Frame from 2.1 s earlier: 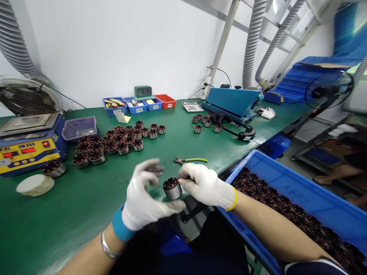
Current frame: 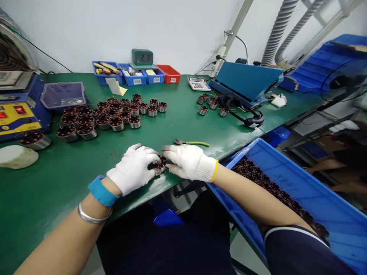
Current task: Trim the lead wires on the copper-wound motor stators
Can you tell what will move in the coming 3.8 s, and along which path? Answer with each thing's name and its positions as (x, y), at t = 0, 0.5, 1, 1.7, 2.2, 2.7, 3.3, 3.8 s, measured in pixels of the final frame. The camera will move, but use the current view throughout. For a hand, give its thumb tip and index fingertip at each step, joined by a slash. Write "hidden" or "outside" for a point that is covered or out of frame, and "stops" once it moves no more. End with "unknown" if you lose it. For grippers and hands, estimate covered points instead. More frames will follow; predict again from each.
copper-wound motor stator: (159, 163) (160, 165) (161, 167) (167, 161) (177, 176) (174, 164) (167, 168) (158, 163)
left hand: (161, 168)/(160, 165) (162, 169)/(160, 168) (164, 171)/(162, 169) (172, 162)/(167, 165) (179, 191)/(177, 188) (176, 165)/(175, 162) (173, 158)/(170, 160) (168, 172)/(165, 171)
right hand: (167, 166)/(163, 155) (169, 169)/(167, 159) (172, 165)/(170, 163) (183, 162)/(179, 161) (177, 170)/(184, 172) (179, 161)/(183, 165) (181, 160)/(179, 163) (179, 164)/(175, 160)

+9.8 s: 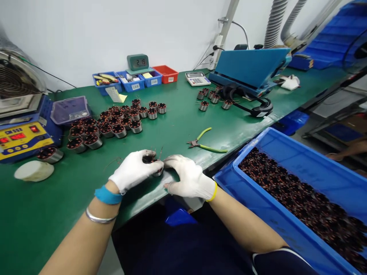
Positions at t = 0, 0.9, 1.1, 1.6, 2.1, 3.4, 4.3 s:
copper-wound motor stator: (150, 161) (158, 167) (156, 171) (157, 166) (154, 167) (152, 166) (152, 170)
green-handled wire cutters: (200, 143) (200, 143) (200, 143) (200, 143) (200, 143) (186, 146) (183, 144)
left hand: (165, 162)/(158, 159) (154, 157)/(151, 157) (144, 141)/(141, 141) (151, 147)/(149, 147) (145, 143)/(135, 134) (163, 163)/(146, 137) (158, 155)/(147, 135)
right hand: (163, 185)/(162, 166) (152, 179)/(156, 161) (151, 183)/(153, 164) (151, 177)/(157, 161) (149, 177)/(156, 162) (189, 163)/(191, 138) (186, 148)/(180, 141)

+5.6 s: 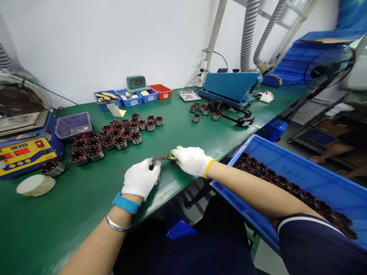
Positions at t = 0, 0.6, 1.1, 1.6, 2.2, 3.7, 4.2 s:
copper-wound motor stator: (154, 166) (153, 166) (153, 166) (152, 178) (152, 178) (158, 175) (204, 124)
green-handled wire cutters: (169, 157) (168, 157) (167, 157) (176, 159) (183, 154) (178, 159) (194, 151)
left hand: (158, 162)/(155, 164) (158, 162)/(155, 163) (158, 162)/(154, 169) (148, 151)/(140, 145) (150, 156)/(147, 151) (162, 170)/(151, 161) (142, 155)/(136, 137)
right hand: (177, 159)/(174, 155) (175, 159)/(173, 155) (169, 159)/(173, 155) (175, 161)/(180, 154) (168, 180)/(165, 160) (185, 172)/(184, 151) (167, 184)/(164, 156)

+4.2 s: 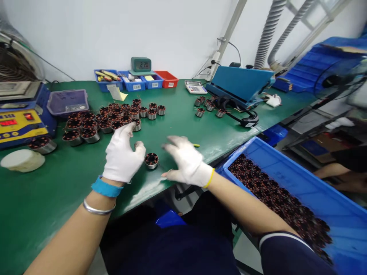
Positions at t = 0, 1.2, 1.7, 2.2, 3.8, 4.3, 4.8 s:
green-handled wire cutters: (194, 145) (176, 145) (195, 133) (210, 126) stops
left hand: (140, 142)/(134, 123) (152, 149)/(147, 136) (153, 151)/(147, 139) (161, 154)/(157, 142) unknown
right hand: (162, 175)/(163, 146) (172, 157)/(170, 143) (194, 140)/(194, 129) (156, 150)/(163, 132) (175, 99)/(185, 95) (168, 98)/(172, 95) (163, 128)/(165, 117)

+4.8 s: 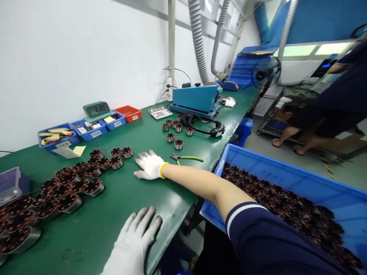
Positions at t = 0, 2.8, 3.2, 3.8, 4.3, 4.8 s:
copper-wound motor stator: (127, 153) (127, 153) (127, 153) (132, 158) (142, 219) (142, 227)
bunch of copper-wound stators: (173, 126) (153, 124) (148, 124) stops
right hand: (135, 172)/(135, 156) (153, 131)/(161, 116) (149, 135)/(155, 124) (130, 161)/(133, 156) (146, 223)/(141, 200) (140, 243)/(142, 214)

